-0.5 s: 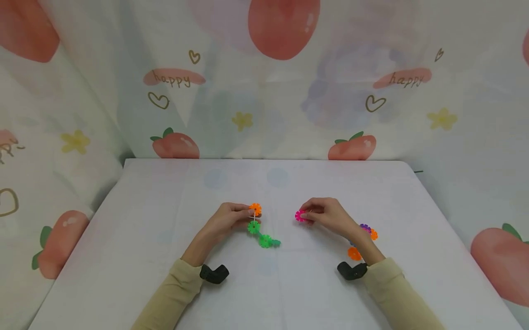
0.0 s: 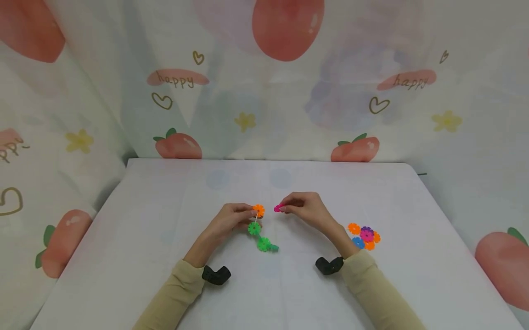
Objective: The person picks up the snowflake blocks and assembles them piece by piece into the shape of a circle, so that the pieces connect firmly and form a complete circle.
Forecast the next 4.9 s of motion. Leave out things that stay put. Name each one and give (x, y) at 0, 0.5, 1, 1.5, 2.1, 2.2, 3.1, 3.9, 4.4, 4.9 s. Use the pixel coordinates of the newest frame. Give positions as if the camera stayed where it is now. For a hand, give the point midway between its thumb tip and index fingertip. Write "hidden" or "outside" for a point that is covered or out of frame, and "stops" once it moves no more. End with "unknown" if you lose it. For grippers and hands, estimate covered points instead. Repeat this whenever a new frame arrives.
pink snowflake block: (279, 209) (265, 208) (260, 207) (257, 207) stops
orange snowflake block: (354, 228) (354, 228) (354, 228) (354, 228) (354, 228) (354, 228) (331, 221) (282, 205) (264, 200) (258, 197)
right hand: (290, 208) (279, 208) (281, 203) (317, 213) (354, 223) (359, 224) (339, 220) (292, 203) (275, 198) (270, 194)

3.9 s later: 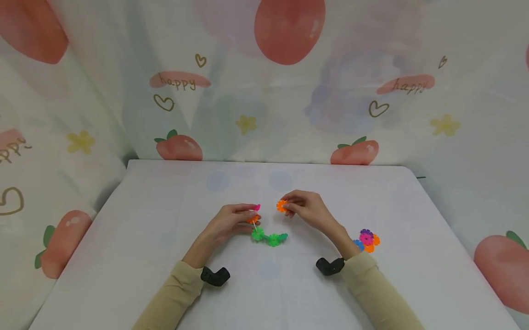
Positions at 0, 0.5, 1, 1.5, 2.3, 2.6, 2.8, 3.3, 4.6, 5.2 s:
pink snowflake block: (256, 207) (258, 209) (256, 206) (254, 212) (252, 216) stops
orange snowflake block: (282, 206) (264, 202) (259, 199) (253, 204) (253, 207) stops
orange snowflake block: (358, 258) (358, 258) (358, 258) (358, 258) (358, 258) (358, 258) (359, 258) (340, 247) (266, 203) (257, 204)
right hand: (292, 204) (275, 200) (270, 196) (304, 205) (356, 239) (362, 252) (363, 257) (350, 243) (278, 203) (269, 205)

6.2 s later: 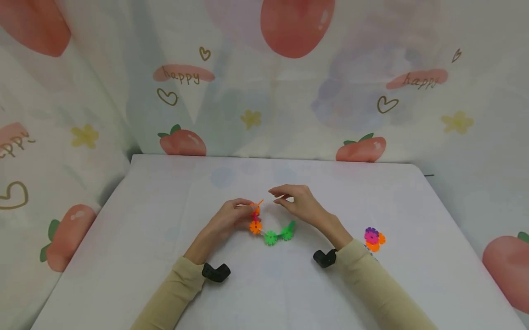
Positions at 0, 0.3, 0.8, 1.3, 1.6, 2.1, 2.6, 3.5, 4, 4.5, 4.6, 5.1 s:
blue snowflake block: (369, 253) (369, 253) (369, 253) (362, 248) (363, 249) (351, 237) (321, 217) (277, 203) (265, 203) (262, 199) (261, 195) (256, 198)
right hand: (282, 199) (310, 206) (356, 229) (368, 248) (369, 250) (356, 238) (329, 216) (287, 202) (275, 201) (270, 197) (271, 193) (300, 201)

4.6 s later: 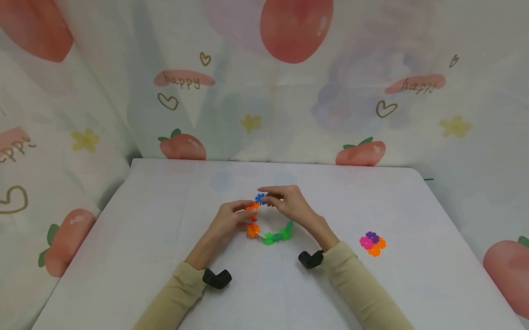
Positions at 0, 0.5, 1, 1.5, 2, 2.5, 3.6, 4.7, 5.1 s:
chain of linked snowflake blocks: (269, 238) (272, 237) (274, 237) (275, 236) (275, 237) (275, 237) (265, 241) (262, 246) (258, 246)
pink snowflake block: (253, 222) (253, 227) (252, 229) (253, 231) (252, 231) (252, 232) (254, 234) (252, 237) (248, 237)
orange snowflake block: (253, 207) (252, 211) (251, 213) (249, 213) (248, 213) (248, 215) (251, 216) (251, 219) (248, 219)
blue snowflake block: (260, 199) (255, 202) (253, 204) (251, 205) (250, 206) (250, 206) (253, 208) stops
pink snowflake block: (366, 242) (366, 242) (366, 242) (366, 242) (364, 239) (338, 226) (274, 203) (263, 207) (259, 208)
right hand: (270, 196) (299, 204) (341, 223) (375, 238) (372, 239) (347, 225) (284, 202) (271, 209) (277, 201)

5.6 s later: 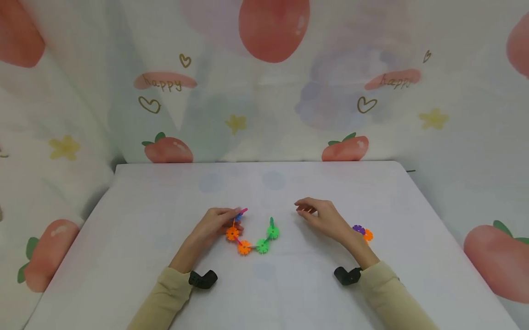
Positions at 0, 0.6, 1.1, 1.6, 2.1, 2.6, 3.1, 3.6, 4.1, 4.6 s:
purple snowflake block: (359, 229) (358, 230) (358, 230) (356, 230) (328, 219) (297, 211) (274, 207) (255, 209) (248, 212) (248, 212)
right hand: (306, 209) (354, 222) (370, 229) (368, 230) (339, 219) (306, 208) (283, 205) (265, 206) (258, 208) (264, 204)

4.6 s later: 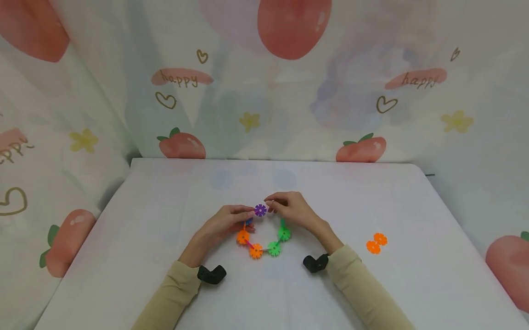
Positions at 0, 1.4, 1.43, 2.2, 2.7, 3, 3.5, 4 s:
purple snowflake block: (260, 211) (251, 206) (252, 206) (251, 211) stops
orange snowflake block: (373, 247) (373, 247) (373, 247) (372, 249) (340, 232) (312, 218) (284, 208) (261, 210)
right hand: (276, 203) (360, 228) (361, 229) (382, 247) (349, 230) (324, 218) (295, 209) (273, 210)

